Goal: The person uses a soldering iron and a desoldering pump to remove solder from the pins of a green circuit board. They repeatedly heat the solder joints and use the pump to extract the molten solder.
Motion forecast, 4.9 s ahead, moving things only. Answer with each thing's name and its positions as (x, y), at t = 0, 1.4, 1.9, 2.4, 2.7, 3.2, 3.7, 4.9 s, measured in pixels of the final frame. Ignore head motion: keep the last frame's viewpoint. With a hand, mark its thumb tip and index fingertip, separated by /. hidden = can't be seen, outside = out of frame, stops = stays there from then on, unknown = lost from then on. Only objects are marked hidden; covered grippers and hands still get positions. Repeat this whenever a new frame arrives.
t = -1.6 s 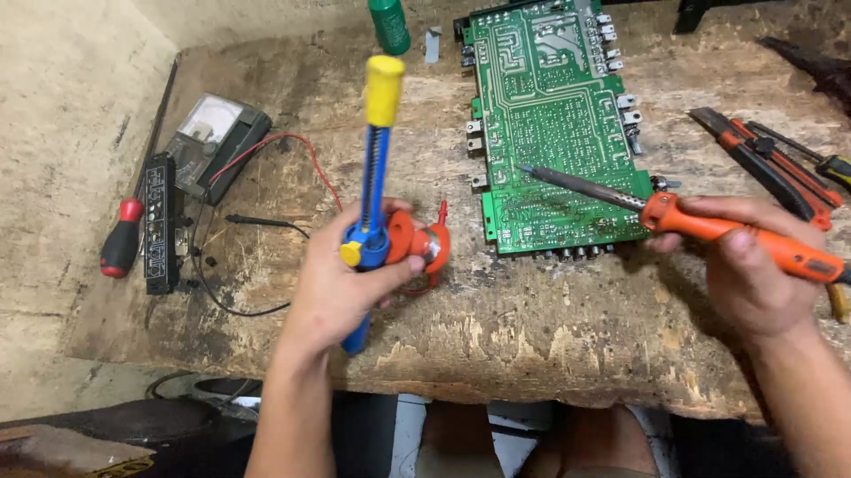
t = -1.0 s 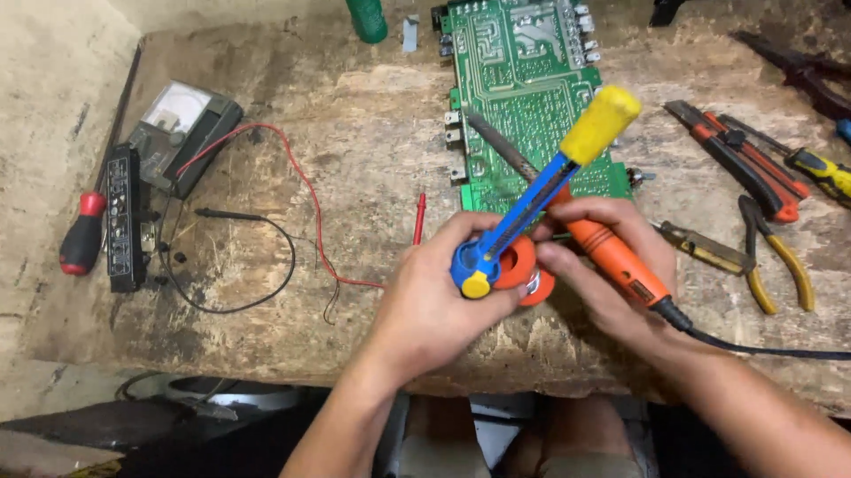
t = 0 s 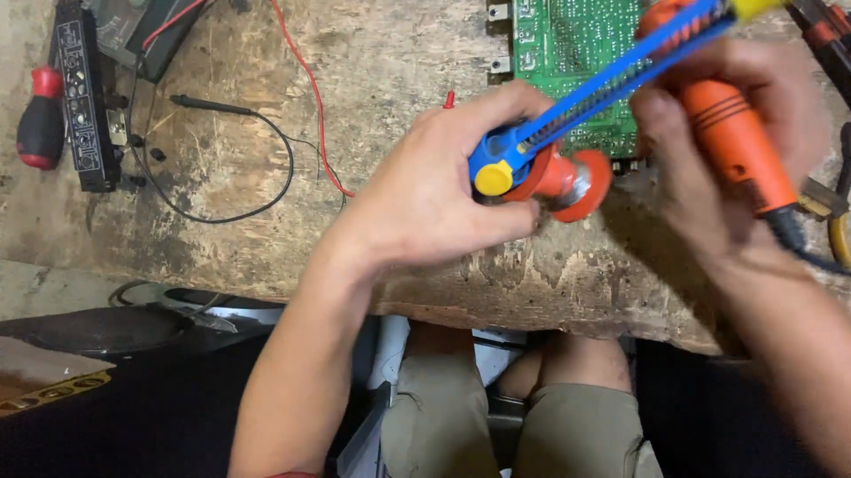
blue and yellow desoldering pump: (505, 157) (480, 140) (485, 140) (482, 137) (384, 103) outside outside (545, 365)
orange soldering iron: (691, 73) (764, 150) (763, 151) (766, 149) (782, 142) (766, 147) (767, 147) (807, 145)
orange spool of solder wire: (565, 182) (520, 172) (523, 174) (522, 169) (399, 121) (378, 112) stops
left hand: (530, 214)/(544, 146) (505, 181)/(517, 122) (510, 183)/(519, 120) (510, 181)/(512, 134) (417, 145)/(381, 82) (414, 1)/outside outside (535, 406)/(548, 335)
right hand: (655, 87)/(683, 74) (850, 132)/(796, 124) (848, 133)/(795, 122) (850, 135)/(797, 124) outside/(815, 119) outside/(797, 126) outside/(805, 124) outside

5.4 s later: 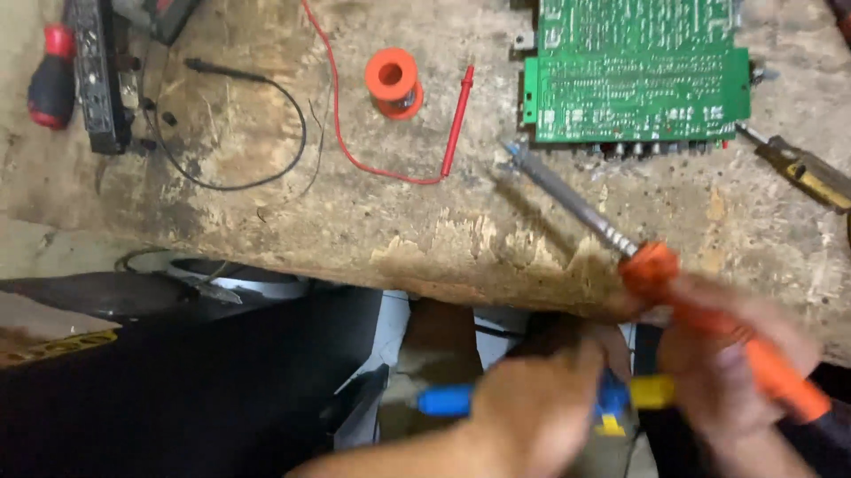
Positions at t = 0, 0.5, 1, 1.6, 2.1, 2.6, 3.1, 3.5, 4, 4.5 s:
blue and yellow desoldering pump: (585, 396) outside outside outside outside outside (563, 365) (560, 340) (387, 52) (540, 59)
orange soldering iron: (658, 272) (806, 103) (789, 143) (782, 150) (776, 152) outside (726, 241) (814, 215) (815, 107) outside
orange spool of solder wire: (394, 84) (394, 84) (394, 84) (394, 84) (394, 84) (394, 84) (394, 84) (394, 84) (407, 70) (604, 88)
left hand: (584, 388)/(586, 363) outside outside outside outside outside (531, 389)/(549, 339) (542, 370)/(562, 315) (422, 91)/(375, 47) (600, 106)/(586, 16)
right hand: (730, 353)/(690, 290) outside/(849, 87) outside/(828, 127) outside/(814, 135) outside/(813, 133) outside (815, 293)/(689, 287) outside outside (658, 22)/outside

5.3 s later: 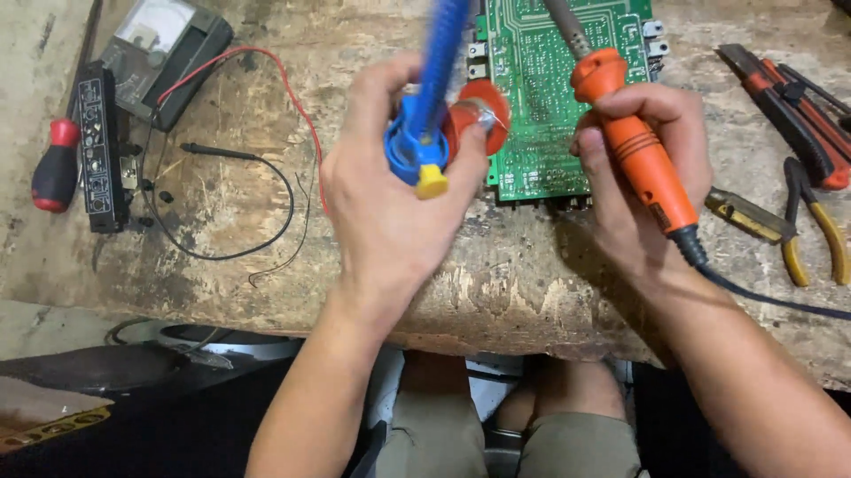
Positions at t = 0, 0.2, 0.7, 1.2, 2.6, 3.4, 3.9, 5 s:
blue and yellow desoldering pump: (422, 139) (466, 192) (427, 203) (421, 211) (424, 218) (434, 212) (442, 211) (445, 212)
orange soldering iron: (608, 90) (623, 76) (747, 134) (694, 167) (689, 167) (680, 148) (690, 146) (682, 149)
orange spool of solder wire: (477, 119) (468, 165) (452, 241) (442, 254) (440, 260) (450, 255) (456, 253) (464, 255)
left hand: (479, 123)/(432, 83) (470, 205)/(464, 162) (441, 235)/(414, 240) (432, 244)/(407, 244) (433, 252)/(406, 250) (445, 247)/(418, 245) (457, 247)/(428, 244) (461, 250)/(427, 242)
right hand: (592, 129)/(616, 106) (609, 130)/(623, 105) (834, 138)/(784, 121) (772, 145)/(718, 153) (769, 129)/(708, 149) (755, 98)/(692, 123) (763, 95)/(701, 120) (757, 100)/(694, 128)

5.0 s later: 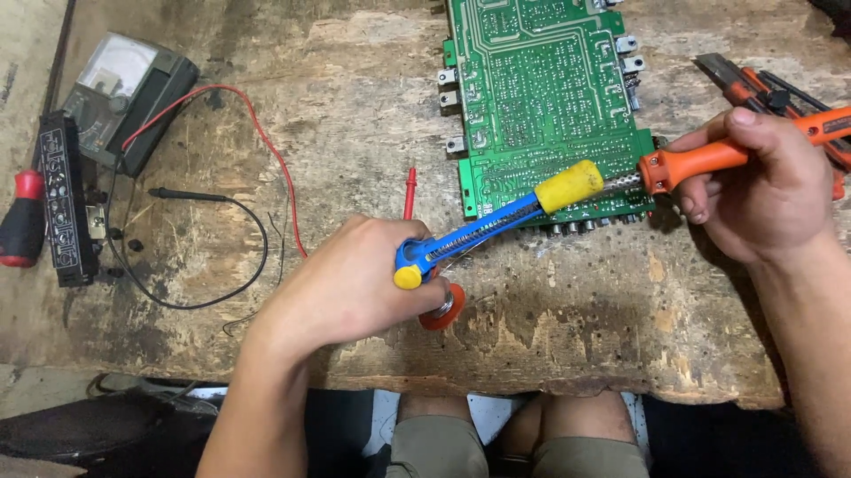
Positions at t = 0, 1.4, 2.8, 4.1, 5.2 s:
blue and yellow desoldering pump: (418, 256) (419, 249) (439, 237) (278, 87) (335, 108)
orange soldering iron: (665, 170) (673, 190) (681, 200) (685, 164) (676, 172)
orange spool of solder wire: (440, 301) (440, 293) (458, 283) hidden hidden
left hand: (436, 296)/(400, 290) (436, 287)/(403, 284) (454, 276)/(429, 275) (202, 111)/(282, 13) (290, 151)/(345, 56)
right hand: (739, 118)/(675, 148) (749, 159)/(697, 168) (751, 172)/(705, 170) (748, 124)/(702, 139) (734, 136)/(693, 148)

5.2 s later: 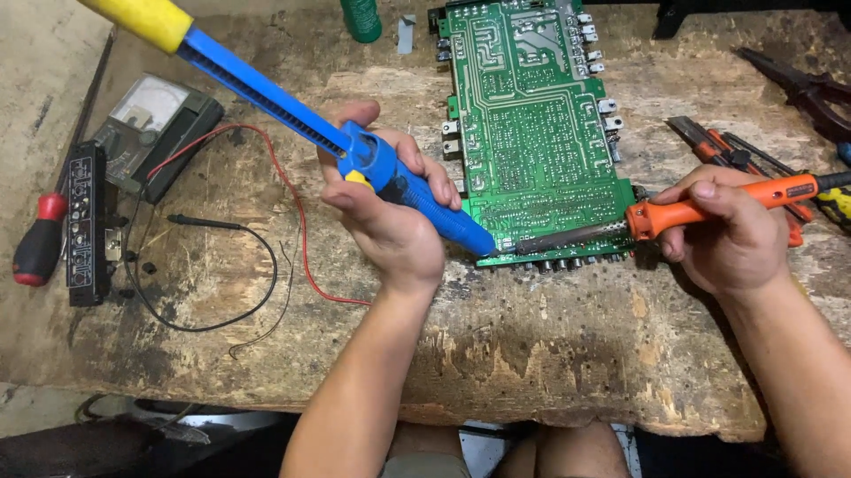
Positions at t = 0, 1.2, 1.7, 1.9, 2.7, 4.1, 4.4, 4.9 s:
blue and yellow desoldering pump: (367, 159) (525, 409) (470, 341) (303, 133) (331, 139) (254, 135) (570, 327) (577, 425)
orange soldering iron: (652, 219) (592, 265) (707, 177) (682, 211) (651, 235) (699, 198) (790, 173) (615, 301)
left hand: (333, 194)/(374, 117) (524, 396)/(535, 366) (509, 411)/(481, 327) (243, 149)/(328, 100) (282, 172)/(357, 98) (249, 132)/(293, 96) (566, 379)/(574, 332) (589, 399)/(596, 358)
right hand: (698, 190)/(665, 199) (672, 311)/(611, 265) (791, 193)/(736, 161) (755, 197)/(704, 192) (701, 219)/(664, 212) (776, 185)/(719, 180) outside/(834, 162) (674, 389)/(615, 324)

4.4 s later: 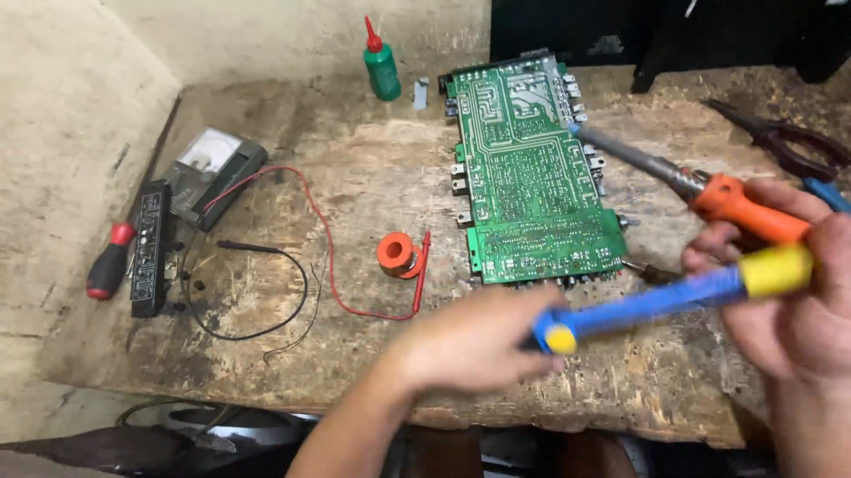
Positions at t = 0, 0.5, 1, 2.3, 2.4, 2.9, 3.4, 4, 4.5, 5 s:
blue and yellow desoldering pump: (558, 328) (569, 417) (333, 119) (405, 156) (407, 156) (419, 165) (475, 221) (516, 423) outside (375, 143)
orange soldering iron: (725, 200) (585, 297) (660, 214) (636, 238) (636, 238) (635, 239) (632, 242) (694, 205) (550, 409) (642, 363)
left hand: (555, 370)/(563, 333) (578, 394)/(585, 359) (280, 131)/(362, 84) (368, 165)/(429, 128) (368, 167)/(432, 129) (381, 178)/(440, 138) (488, 253)/(485, 200) (532, 466)/(520, 420) outside/(536, 434) (336, 117)/(402, 106)
right hand: (840, 226)/(760, 192) (629, 362)/(588, 318) (706, 199)/(680, 206) (671, 213)/(645, 218) (669, 212)/(644, 219) (669, 214)/(644, 219) (663, 216)/(642, 226) (767, 208)/(708, 205) outside/(546, 450) (677, 409)/(664, 369)

